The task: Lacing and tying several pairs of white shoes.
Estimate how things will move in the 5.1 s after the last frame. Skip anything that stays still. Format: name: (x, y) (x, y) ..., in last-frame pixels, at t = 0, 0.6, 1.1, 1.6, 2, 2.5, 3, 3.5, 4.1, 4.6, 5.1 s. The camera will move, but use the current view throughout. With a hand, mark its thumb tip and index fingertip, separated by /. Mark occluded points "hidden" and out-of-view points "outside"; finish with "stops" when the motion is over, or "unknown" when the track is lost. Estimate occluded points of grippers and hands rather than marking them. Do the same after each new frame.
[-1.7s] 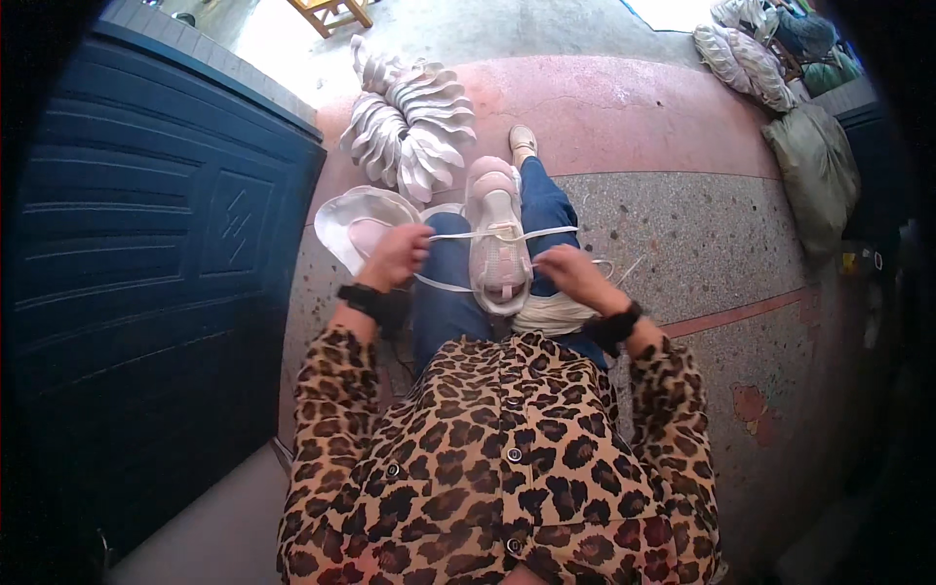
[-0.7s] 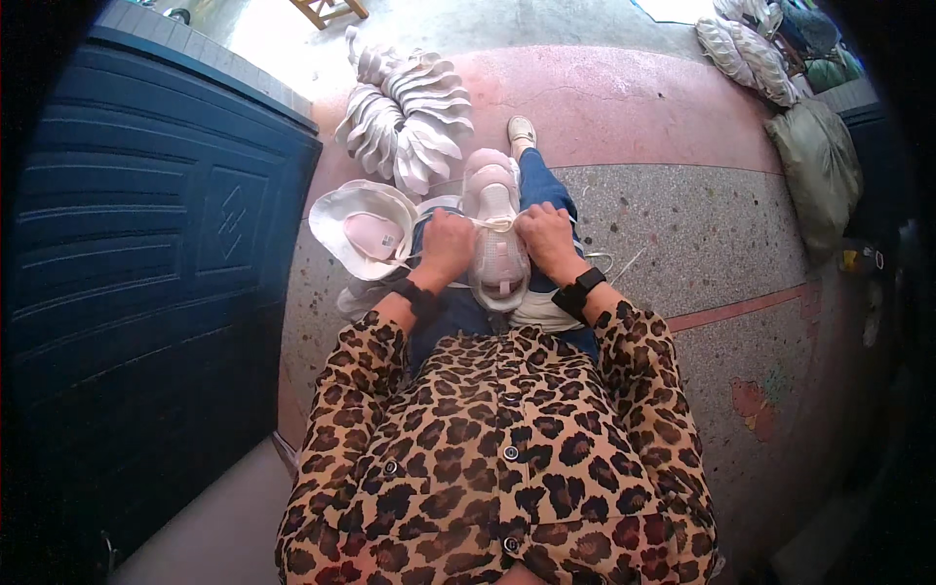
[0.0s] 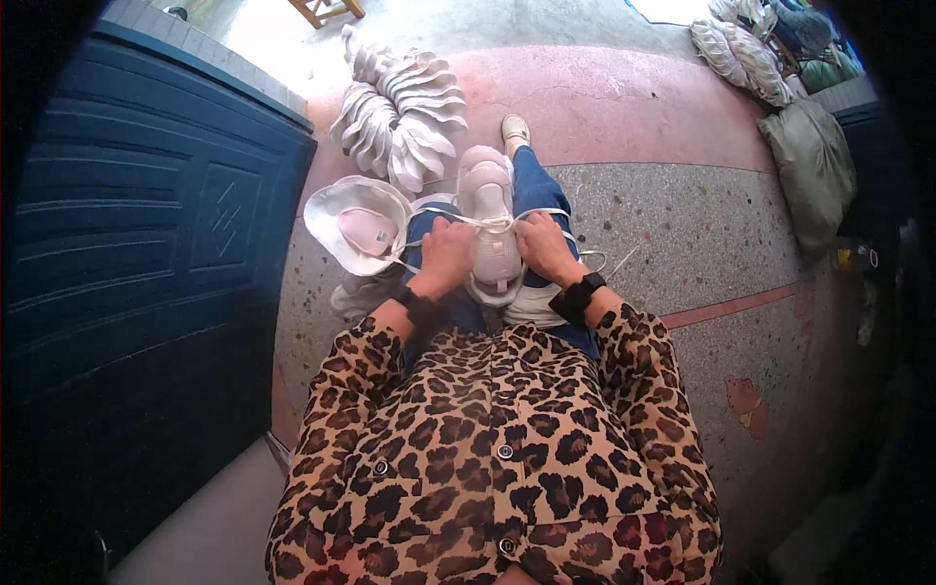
white shoelace: (493, 222) (503, 203) (622, 215) (535, 222) (508, 226) (498, 218) (584, 227) (516, 229) (502, 229) stops
left hand: (472, 246)/(471, 240) (490, 207)/(485, 203) (526, 218)/(518, 211) (469, 214)/(475, 211) (466, 229)/(463, 231) (441, 210)/(441, 201) (542, 240)/(547, 234) (322, 156)/(330, 165) (399, 203)/(408, 205) (460, 250)/(462, 248) (463, 244)/(461, 245)
right hand: (521, 236)/(520, 232) (512, 238)/(509, 231) (804, 190)/(804, 183) (673, 169)/(663, 188) (486, 242)/(492, 242) (587, 218)/(580, 235) unknown

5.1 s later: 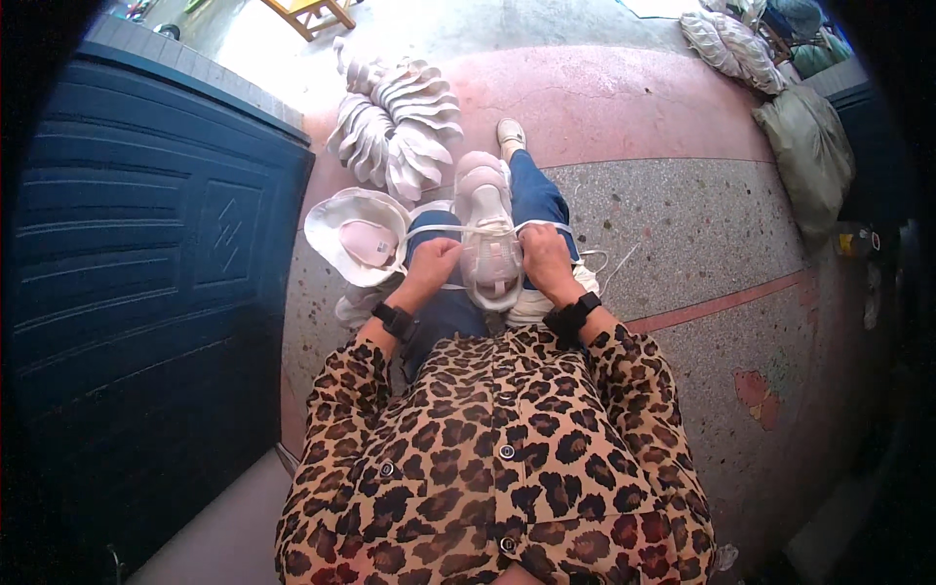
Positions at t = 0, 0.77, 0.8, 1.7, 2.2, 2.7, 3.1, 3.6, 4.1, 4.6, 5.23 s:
white and pink shoe upper: (487, 231) (485, 234) (486, 234) (485, 240) (488, 236) (489, 245) (487, 232) (496, 224) (505, 222) (491, 248) (500, 267)
white shoelace: (490, 230) (488, 229) (489, 229) (526, 229) (503, 214) (597, 234) (490, 226) (508, 237) (514, 235) (556, 258) (535, 267)
left hand: (458, 250)/(457, 252) (470, 246)/(462, 251) (472, 246)/(463, 251) (521, 217)/(524, 198) (516, 204)/(511, 184) (513, 218)/(516, 212) (466, 225)/(470, 216) (472, 246)/(465, 250) (455, 232)/(454, 228) (471, 232)/(470, 231) (488, 254)/(484, 267)
right hand: (526, 247)/(524, 244) (514, 245)/(518, 240) (512, 242)/(519, 238) (514, 249)/(515, 244) (510, 245)/(508, 240) (854, 225)/(849, 213) (513, 224)/(514, 234) (486, 260)/(486, 261) (504, 278)/(505, 277) (820, 276)/(820, 281) (718, 232)/(709, 216)

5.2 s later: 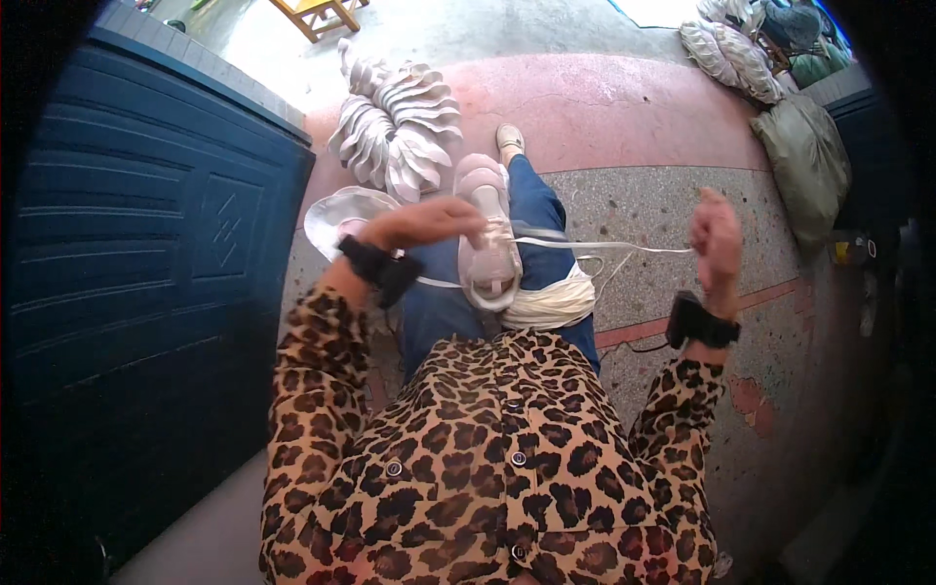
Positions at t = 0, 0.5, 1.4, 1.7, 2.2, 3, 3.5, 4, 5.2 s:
white shoelace: (524, 240) (464, 232) (496, 230) stops
left hand: (477, 226)/(474, 241) (279, 175)/(287, 176) (488, 249)/(478, 240) (489, 240)/(482, 240) (486, 237)/(488, 247) (488, 238)/(488, 245) (484, 236)/(485, 243) (485, 235)/(483, 242) (473, 238)/(471, 242)
right hand: (707, 207)/(698, 193) (513, 255)/(513, 257) (507, 242)/(512, 246) (505, 241)/(512, 249) (514, 235)/(518, 243) (503, 241)/(504, 243) (504, 239)/(505, 232) (499, 235)/(500, 230) (522, 220)/(522, 227)

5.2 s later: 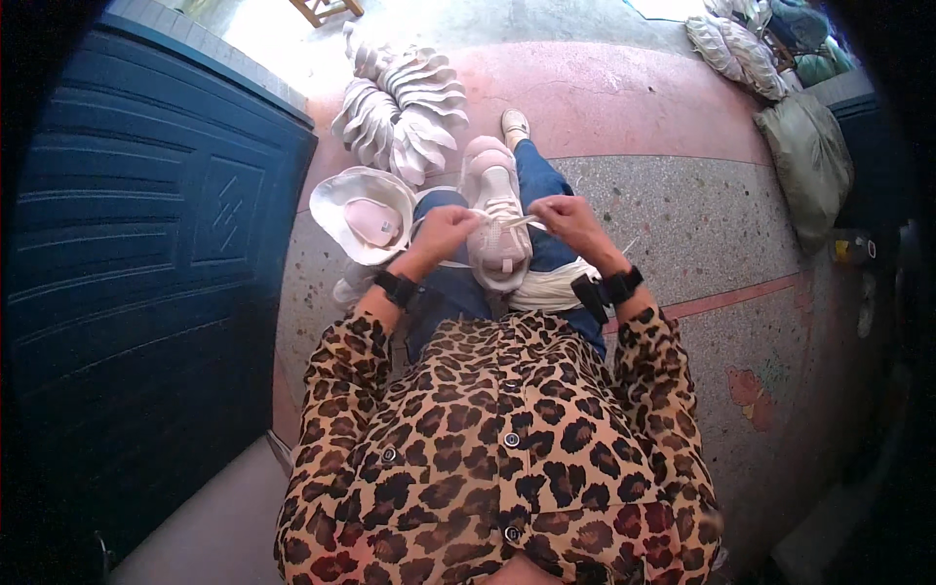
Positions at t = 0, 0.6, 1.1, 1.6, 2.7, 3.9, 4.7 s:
left hand: (480, 224)/(478, 227) (488, 225)/(487, 229) (502, 225)/(502, 225) (503, 218)/(497, 229) (358, 173)/(366, 164) (502, 221)/(500, 220) (492, 236)/(495, 228)
right hand: (529, 208)/(528, 215) (528, 217)/(526, 221) (505, 205)/(510, 210) (543, 206)/(546, 195) (604, 262)/(604, 249) (526, 219)/(526, 206) (513, 212)/(513, 202)

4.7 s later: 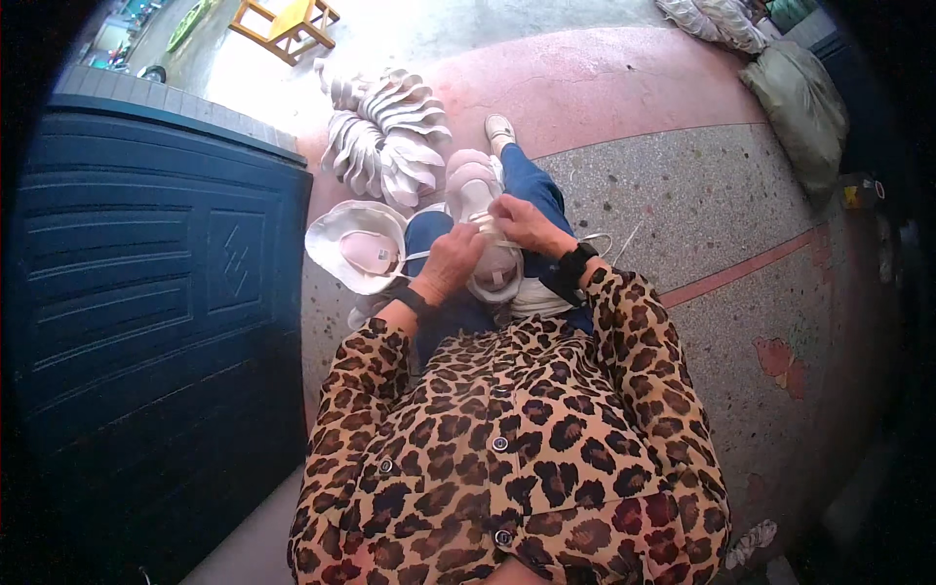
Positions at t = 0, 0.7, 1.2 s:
left hand: (477, 249)/(478, 242) (489, 235)/(491, 224) (483, 233)/(480, 225)
right hand: (494, 222)/(494, 212) (489, 232)/(480, 230) (491, 229)/(486, 223)

